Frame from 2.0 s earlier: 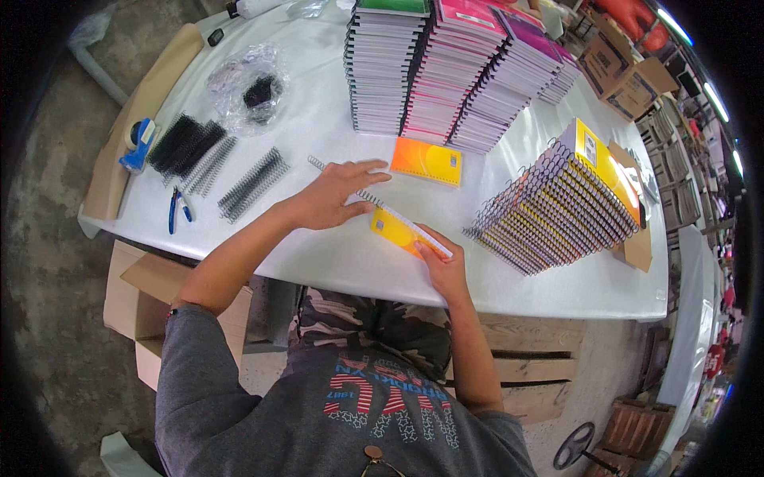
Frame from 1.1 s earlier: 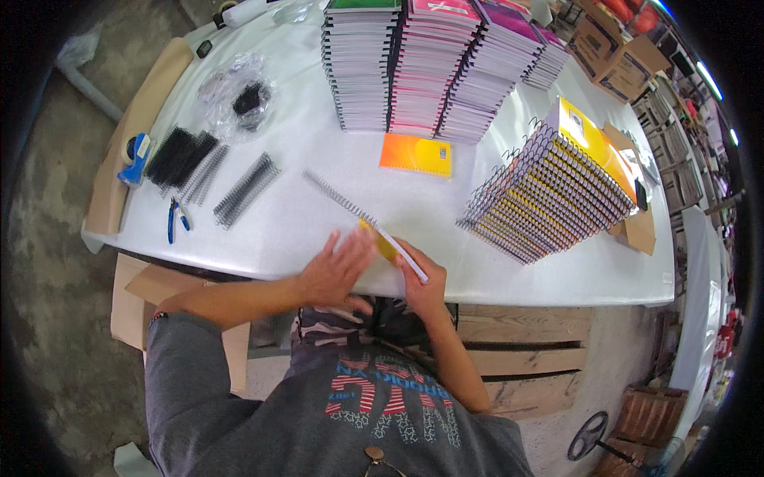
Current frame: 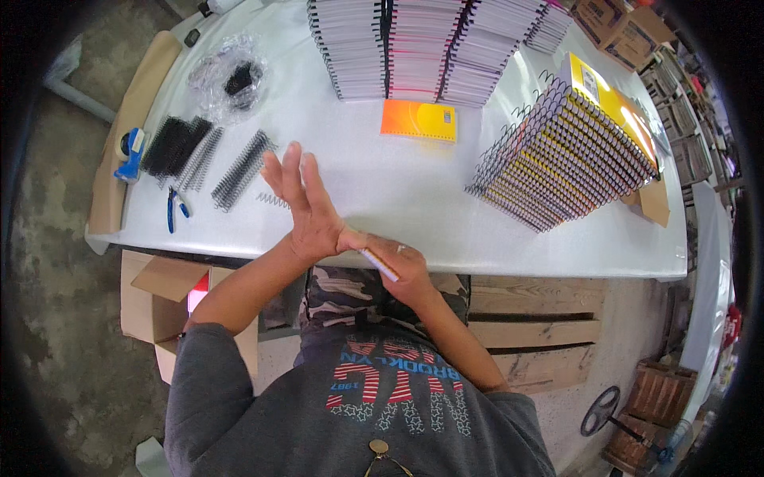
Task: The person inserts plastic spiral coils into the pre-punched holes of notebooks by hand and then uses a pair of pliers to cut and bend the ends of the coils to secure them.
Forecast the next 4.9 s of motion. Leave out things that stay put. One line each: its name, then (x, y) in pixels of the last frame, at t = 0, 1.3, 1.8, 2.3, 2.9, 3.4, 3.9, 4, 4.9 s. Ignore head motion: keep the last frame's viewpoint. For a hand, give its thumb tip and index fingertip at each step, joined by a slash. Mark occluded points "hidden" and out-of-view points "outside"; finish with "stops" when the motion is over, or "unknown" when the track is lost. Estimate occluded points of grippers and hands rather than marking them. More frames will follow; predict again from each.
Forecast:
yellow-orange notebook: (372, 259) (389, 223) (390, 231) (394, 239) hidden (692, 137) (654, 100) stops
yellow-orange notebook: (419, 119) (419, 119) (419, 119) (419, 119) (419, 119) (419, 119) (419, 119) (421, 119) (388, 123)
black spiral coil: (286, 204) (358, 201) (357, 206) (365, 217) (500, 139) (612, 84) hidden hidden hidden
left hand: (374, 264)/(328, 185) (384, 234)/(393, 221) (383, 239)/(397, 225) (396, 240)/(406, 225) unknown
right hand: (379, 260)/(364, 236) (381, 231)/(378, 217) (379, 233)/(375, 222) (385, 235)/(383, 216) (697, 168)/(692, 156) (651, 154)/(643, 138) (629, 201)/(605, 192) (599, 198)/(570, 199) (574, 193)/(558, 184)

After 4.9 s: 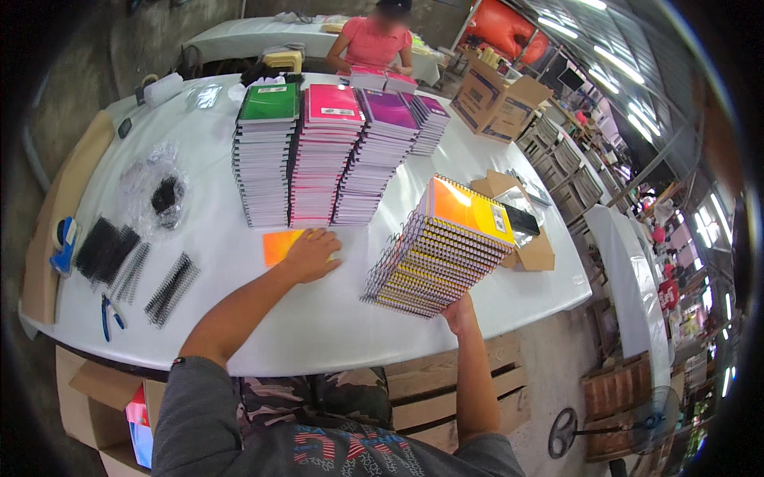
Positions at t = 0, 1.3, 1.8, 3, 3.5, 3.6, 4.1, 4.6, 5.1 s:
yellow-orange notebook: (470, 210) (470, 210) (424, 215) (400, 207) stops
yellow-orange notebook: (292, 247) (260, 263) (260, 263) (288, 322) (301, 337) stops
black spiral coil: hidden hidden hidden hidden hidden hidden (183, 265) (256, 316) (227, 311)
stack of yellow spiral notebooks: (437, 254) (370, 249) (383, 251) (376, 260) stops
left hand: (339, 264)/(336, 249) (255, 203)/(276, 194) (304, 186)/(308, 184) (271, 330)/(272, 322) (255, 325)/(265, 311) (196, 273)/(188, 264) (186, 268)/(187, 267) (254, 321)/(249, 326) (269, 329)/(270, 312)
right hand: (456, 277)/(442, 273) (415, 266)/(424, 263) (407, 235)/(436, 216) (284, 353)/(288, 325) (312, 347)/(305, 333) (311, 347)/(304, 333) (316, 340)/(311, 325) stops

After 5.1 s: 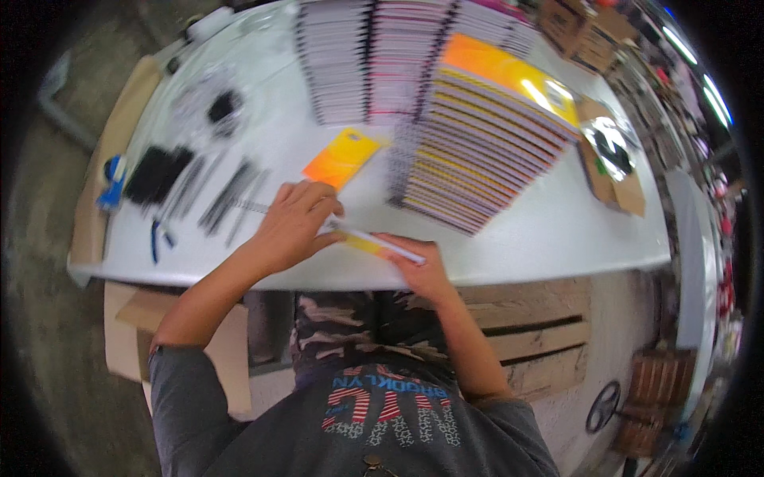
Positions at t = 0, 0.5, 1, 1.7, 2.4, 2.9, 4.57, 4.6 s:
yellow-orange notebook: (377, 246) (367, 252) (349, 272) (351, 271) (344, 253) (365, 244) (571, 29) (562, 16)
black spiral coil: (284, 213) (294, 224) (279, 243) (300, 233) (330, 242) (326, 227) (546, 50) (539, 43)
left hand: (334, 234)/(336, 213) (320, 244)/(320, 224) (333, 258)/(278, 214) (363, 306)/(327, 236) (372, 322)/(368, 269) (364, 252)/(372, 239) (430, 33)/outside (436, 14)/outside
right hand: (388, 253)/(382, 234) (374, 261)/(362, 242) (359, 275)/(348, 259) (357, 282)/(342, 259) (350, 269)/(346, 236) (357, 249)/(357, 234) (620, 127)/(628, 90) (620, 114)/(623, 77)

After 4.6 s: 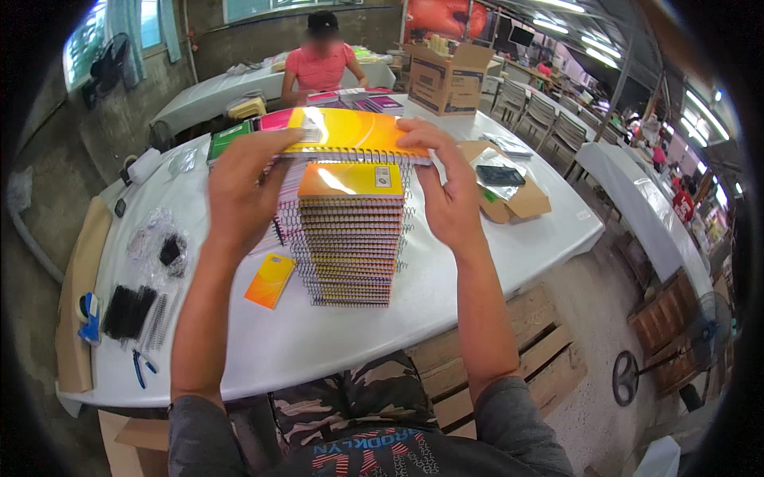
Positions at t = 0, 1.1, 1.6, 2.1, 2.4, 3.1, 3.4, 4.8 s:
yellow-orange notebook: (353, 132) (354, 181) stops
yellow-orange notebook: (270, 280) (270, 280) (277, 280) (288, 308) (306, 366) (304, 335) (295, 334) (302, 335)
black spiral coil: (356, 154) (361, 199) (360, 196) (360, 196) hidden hidden hidden hidden
black spiral coil: (211, 333) (211, 333) (211, 333) (211, 333) (211, 333) (207, 331) (178, 317) (222, 345)
bunch of black spiral coils: (193, 326) (193, 326) (193, 326) (193, 326) (193, 326) (193, 326) (162, 325) (167, 319)
left hand: (287, 169)/(291, 140) (290, 173)/(295, 185) (278, 270)/(270, 265) (292, 298)/(286, 277) (290, 361)/(272, 338) (226, 328)/(217, 317) (189, 314)/(181, 312) (264, 331)/(259, 314)
right hand: (429, 168)/(414, 142) (398, 194)/(409, 177) (415, 271)/(417, 251) (311, 389)/(301, 393) (326, 372)/(322, 375) (315, 344)/(306, 325) (312, 335)/(299, 320) (314, 338)/(305, 327)

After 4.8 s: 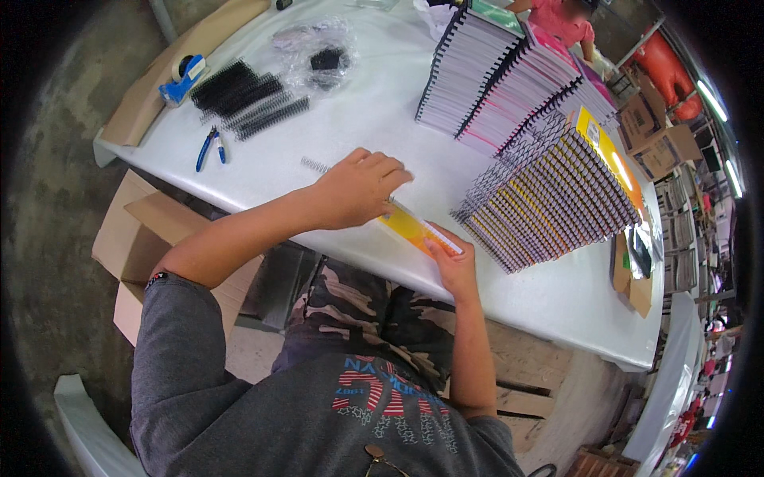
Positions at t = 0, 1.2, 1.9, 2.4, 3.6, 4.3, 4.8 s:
yellow-orange notebook: (419, 231) (394, 259) (358, 231) (394, 241) (444, 229) (578, 164) (579, 173)
black spiral coil: (349, 185) (375, 213) (368, 222) (391, 218) (492, 198) (644, 152) (632, 139)
left hand: (393, 201)/(405, 181) (363, 302)/(378, 258) (370, 276)/(371, 220) (409, 254)/(423, 245) (462, 196)/(446, 113) (590, 132)/(583, 107) (560, 113)/(550, 115)
right hand: (426, 243)/(424, 226) (406, 275)/(402, 244) (381, 262)/(377, 233) (396, 251)/(396, 233) (463, 248)/(476, 225) (635, 215)/(635, 198) (629, 223)/(632, 209)

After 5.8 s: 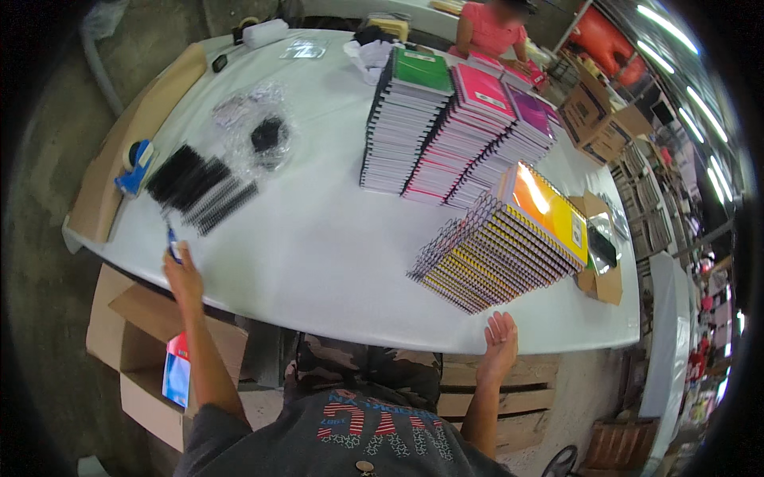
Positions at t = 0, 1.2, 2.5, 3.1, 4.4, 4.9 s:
yellow-orange notebook: (549, 211) (540, 210) (556, 232) hidden hidden hidden
blue-handled pliers: (173, 243) (298, 238) (372, 322) (394, 329) stops
stack of yellow spiral notebooks: (499, 248) (501, 255) (495, 273) stops
left hand: (188, 246)/(176, 245) (430, 251)/(443, 259) (381, 307)/(393, 312) (400, 311)/(421, 323) (394, 306)/(414, 327) (396, 306)/(418, 328)
right hand: (517, 328)/(506, 315) (505, 290)/(493, 277) (395, 285)/(391, 272) (401, 286)/(400, 281) (405, 282)/(399, 281) (405, 279)/(397, 279)

